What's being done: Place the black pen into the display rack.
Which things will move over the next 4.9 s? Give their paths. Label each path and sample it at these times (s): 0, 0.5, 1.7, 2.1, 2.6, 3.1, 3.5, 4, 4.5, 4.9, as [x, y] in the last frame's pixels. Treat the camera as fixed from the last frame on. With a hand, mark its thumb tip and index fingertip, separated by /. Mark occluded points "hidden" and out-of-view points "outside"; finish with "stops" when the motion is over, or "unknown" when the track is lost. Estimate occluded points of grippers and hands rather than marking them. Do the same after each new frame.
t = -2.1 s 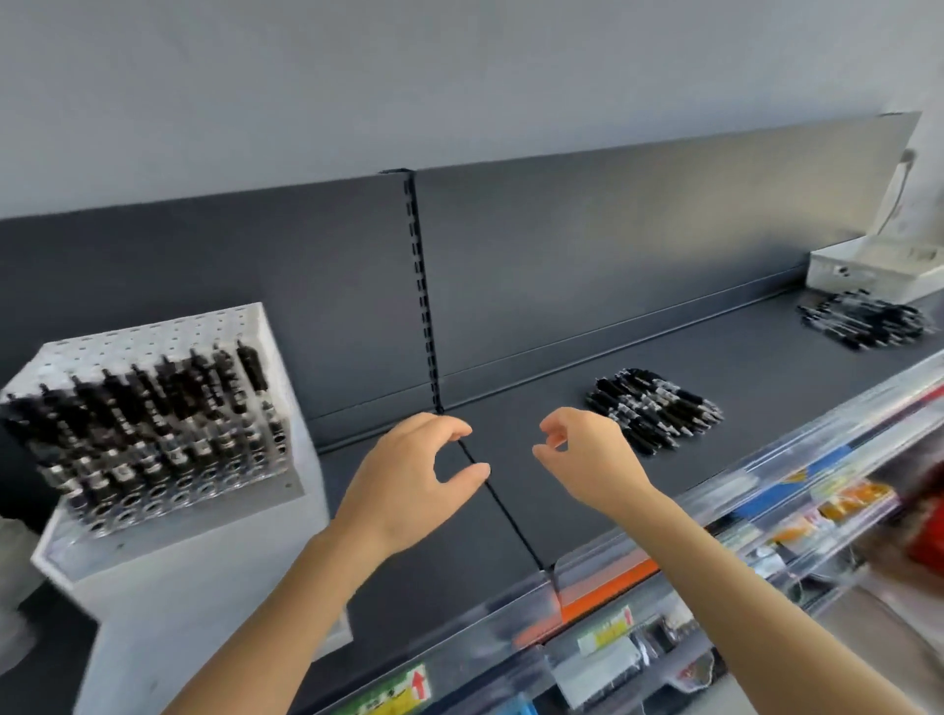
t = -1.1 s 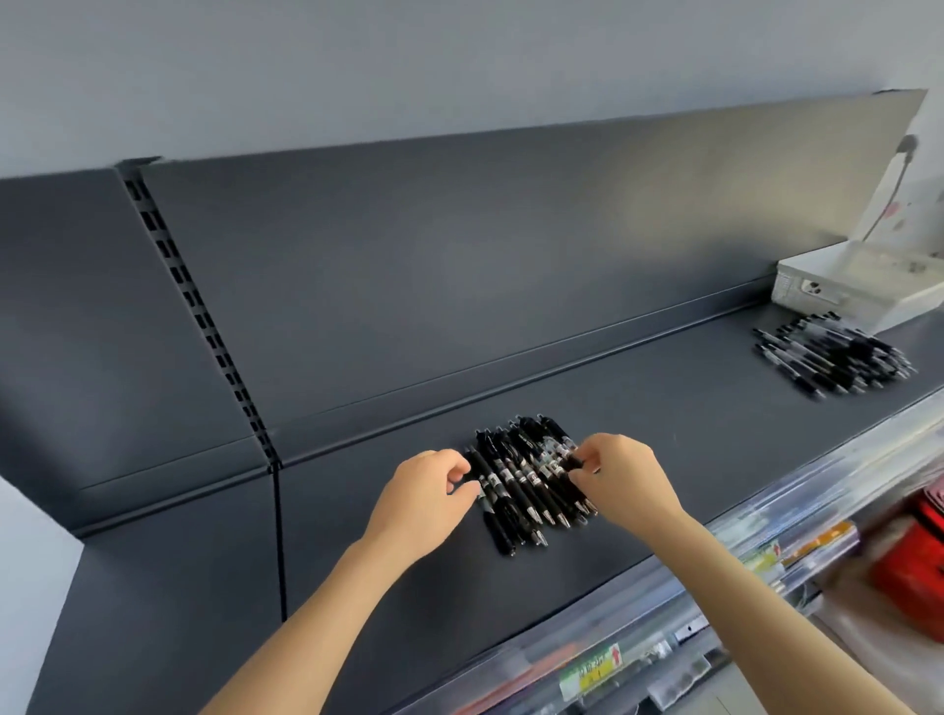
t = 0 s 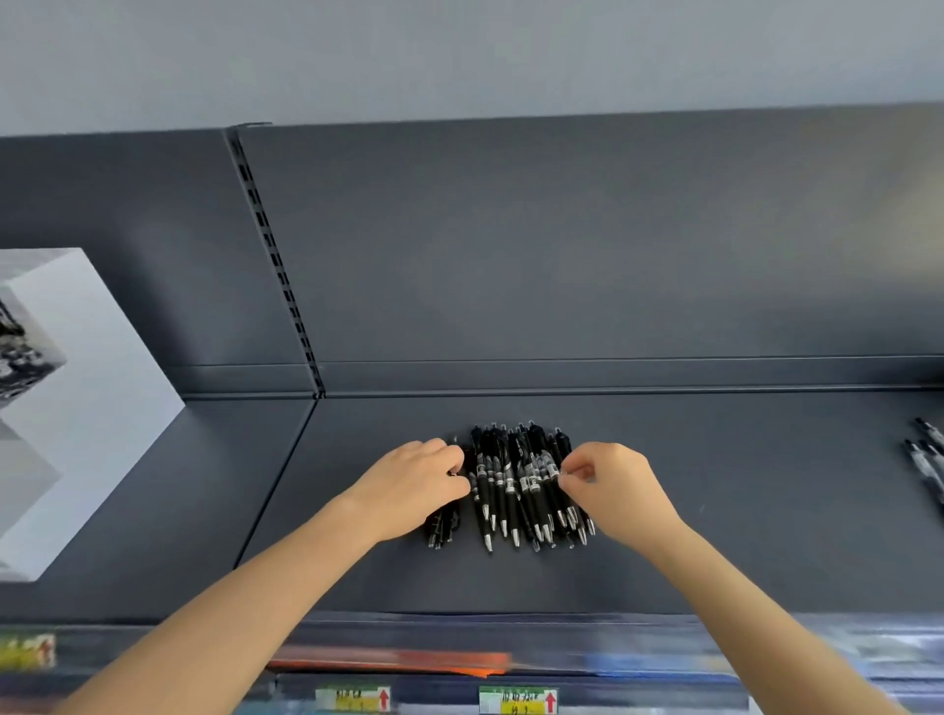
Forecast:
bunch of black pens: [443, 516] [452, 515] [432, 416] [402, 416] [221, 407] outside outside outside outside outside
black pen: hidden [576, 484] [569, 440] [502, 414] [311, 412] outside outside [6, 339] outside hidden
left hand: [419, 481]/[458, 478] [410, 485]/[441, 491] [450, 410]/[448, 417] [418, 419]/[417, 427] [249, 409]/[254, 401] outside outside outside outside outside
right hand: [569, 469]/[563, 468] [617, 474]/[603, 477] [573, 447]/[584, 437] [507, 421]/[499, 422] [313, 403]/[309, 404] outside outside outside/[24, 348] [9, 365]/[28, 364] outside

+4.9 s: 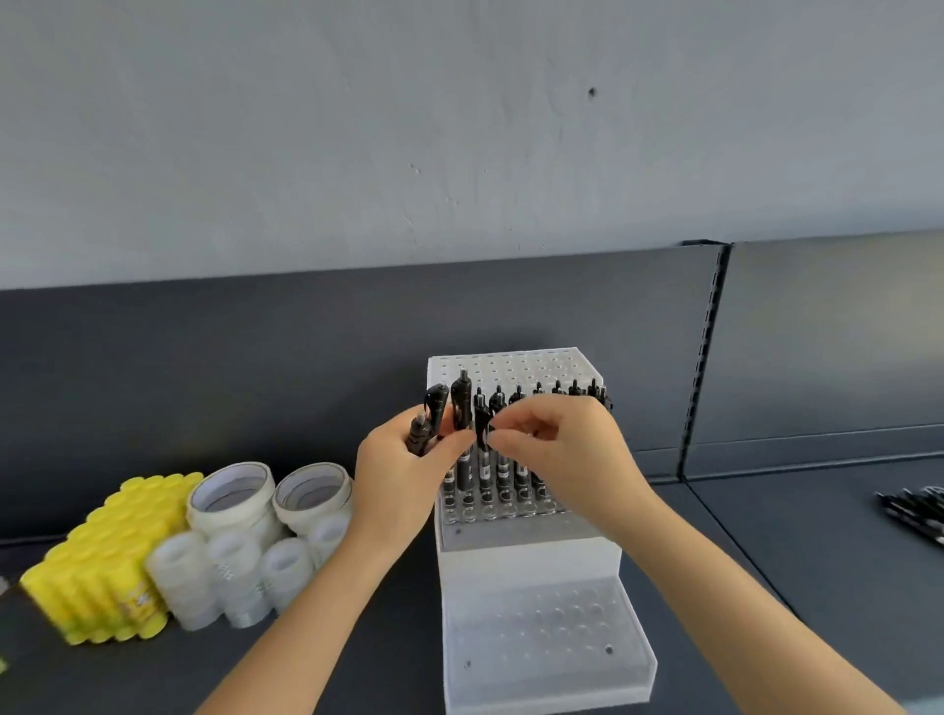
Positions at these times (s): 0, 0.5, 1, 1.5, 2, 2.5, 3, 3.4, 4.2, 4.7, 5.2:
bunch of black pens: [431, 417] [393, 427] [376, 442] [410, 479] [388, 459] [381, 430] [403, 431] hidden hidden hidden hidden
black pen: [481, 425] [459, 411] [443, 454] [442, 458] [441, 461] [441, 461] [441, 461] hidden hidden hidden hidden
black pen: hidden hidden hidden [420, 454] [479, 435] [465, 454] [461, 457] hidden hidden hidden hidden
black pen: hidden hidden hidden hidden hidden hidden hidden [434, 434] [486, 432] [481, 456] [518, 462]
left hand: [471, 425]/[473, 438] [435, 431]/[429, 438] [410, 438]/[410, 458] [452, 475]/[443, 497] [421, 444]/[426, 469] [378, 428]/[386, 457] [402, 441]/[411, 437] [438, 445]/[447, 444] [462, 486]/[447, 455] [458, 495]/[447, 466] [513, 518]/[501, 487]
right hand: [489, 431]/[489, 432] [452, 396]/[461, 406] [438, 433]/[454, 444] [428, 451]/[418, 439] [496, 383]/[495, 389] [460, 413]/[483, 418] [447, 429]/[479, 437] [453, 428]/[449, 412] [488, 380]/[499, 389] [486, 427]/[489, 400] [568, 457]/[568, 429]

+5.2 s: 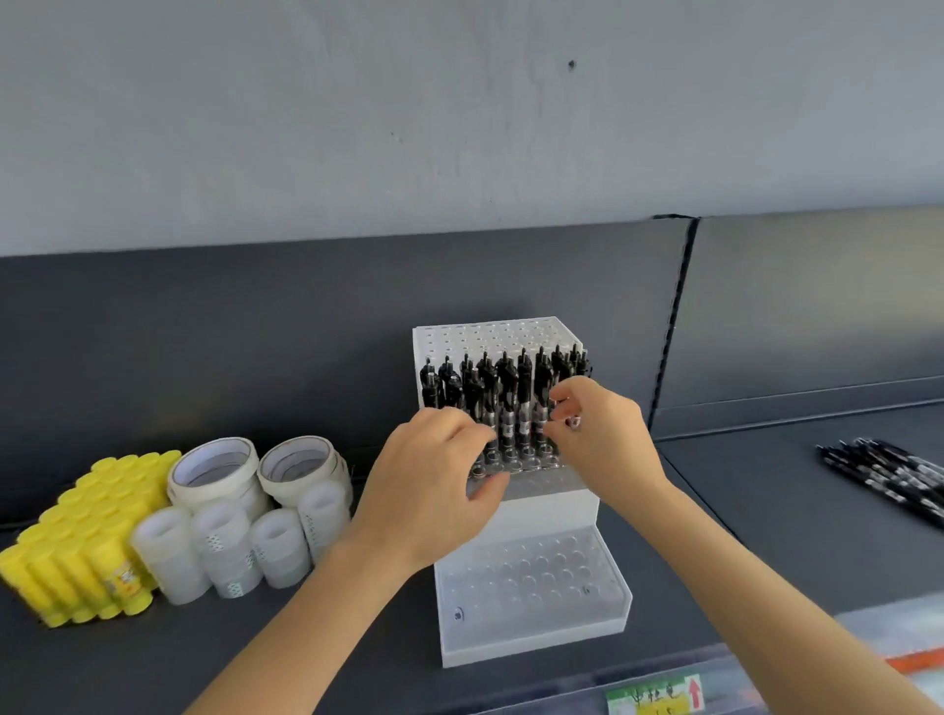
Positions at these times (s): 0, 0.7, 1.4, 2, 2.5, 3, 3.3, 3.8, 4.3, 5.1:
bunch of black pens: hidden hidden hidden hidden [901, 488] [901, 483] [887, 482] [871, 475] [848, 451] [804, 460]
bunch of black pens: hidden hidden hidden hidden outside outside outside outside outside [881, 449]
left hand: [506, 470]/[491, 445] [789, 502]/[768, 472] [902, 480]/[881, 462] [883, 460]/[862, 464] [894, 475]/[867, 462] [895, 488]/[900, 479] [884, 484]/[883, 475] [862, 477]/[870, 477] [852, 450]/[851, 448] [800, 428]/[808, 457]
right hand: [552, 416]/[550, 391] [831, 460]/[825, 446] outside outside outside outside outside outside outside [857, 425]/[858, 450]

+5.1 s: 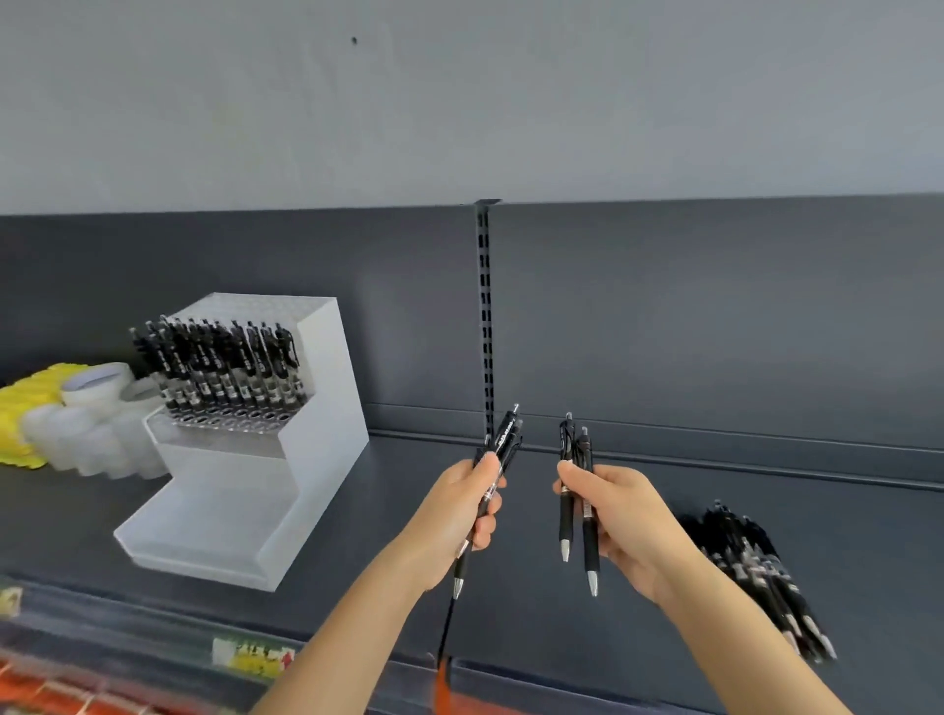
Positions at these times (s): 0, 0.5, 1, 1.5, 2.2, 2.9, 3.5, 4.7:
bunch of black pens: [488, 486] [289, 464] [204, 406] [112, 376] [114, 364] stops
bunch of black pens: [577, 498] [385, 455] [313, 391] [223, 351] [196, 344] [212, 361] [221, 360] [221, 382]
left hand: [496, 452]/[505, 486] [307, 467]/[296, 486] [214, 410]/[210, 430] [121, 375]/[128, 399] [124, 368]/[119, 386] [131, 371]/[130, 381] stops
right hand: [557, 464]/[553, 493] [369, 434]/[383, 470] [297, 384]/[293, 393] [204, 352]/[206, 367] [188, 353]/[197, 379] [208, 374]/[200, 386] [207, 375]/[218, 382] [209, 375]/[233, 394]

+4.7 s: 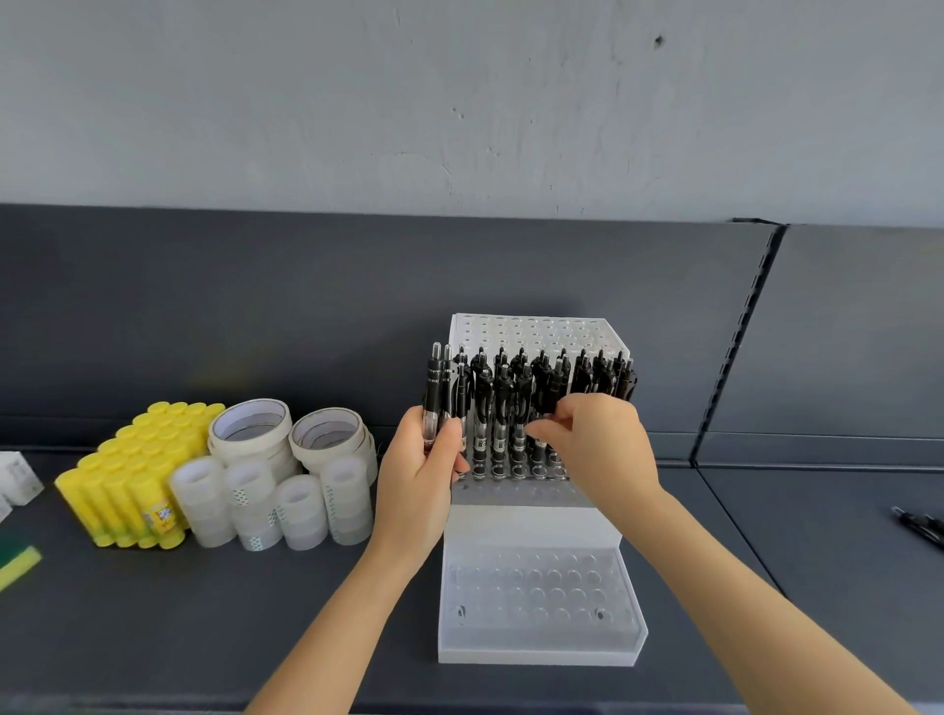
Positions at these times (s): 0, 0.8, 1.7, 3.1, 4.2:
bunch of black pens: [438, 410] [501, 430] [490, 423] [519, 401] hidden
black pen: hidden [525, 411] [568, 412] hidden hidden
left hand: [451, 416]/[458, 436] [517, 439]/[522, 454] [507, 436]/[513, 450] [503, 412]/[512, 451] [584, 473]/[569, 449]
right hand: [529, 415]/[559, 437] [527, 421]/[521, 430] [577, 389]/[603, 424] [613, 357]/[610, 364] [632, 360]/[630, 367]

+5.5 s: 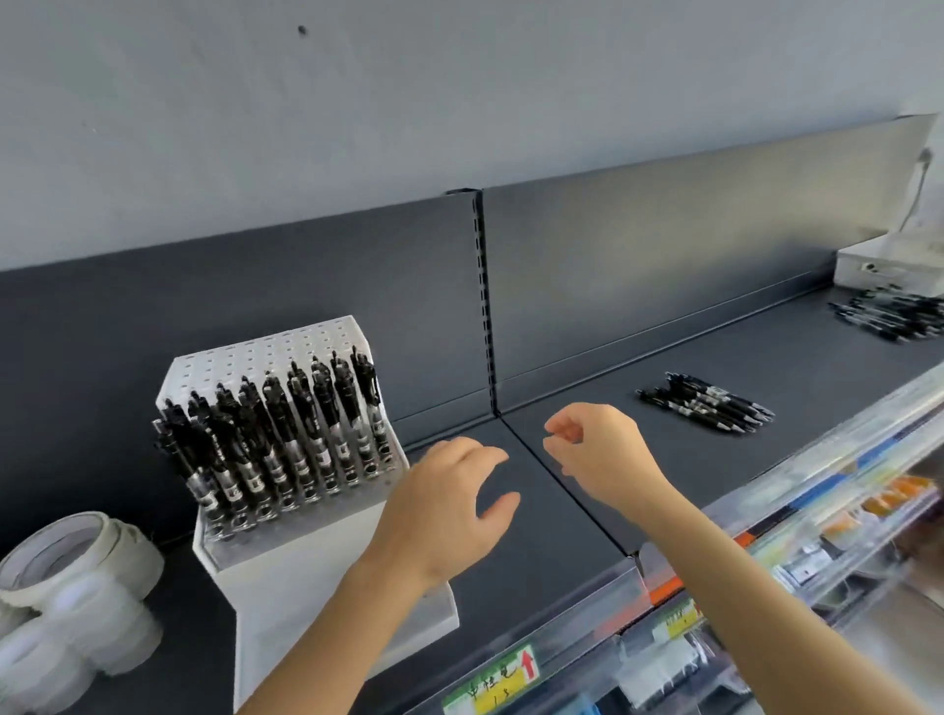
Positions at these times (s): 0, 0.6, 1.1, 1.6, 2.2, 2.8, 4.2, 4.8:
bunch of black pens: hidden hidden hidden [689, 406] [691, 418] [680, 400] [495, 428] [324, 458]
bunch of black pens: hidden hidden hidden [735, 399] [732, 392] [736, 372] [558, 391] [416, 364]
left hand: [519, 484]/[514, 441] [690, 415]/[674, 403] [682, 406]/[669, 400] [689, 395]/[667, 390] [687, 412]/[655, 397] [682, 402]/[676, 398] [507, 424]/[507, 442] [343, 455]/[349, 466]
right hand: [554, 433]/[547, 424] [736, 396]/[729, 397] [730, 391]/[737, 393] [724, 397]/[748, 376] [724, 398]/[739, 377] [730, 374]/[739, 368] [555, 395]/[574, 405] [405, 370]/[431, 388]

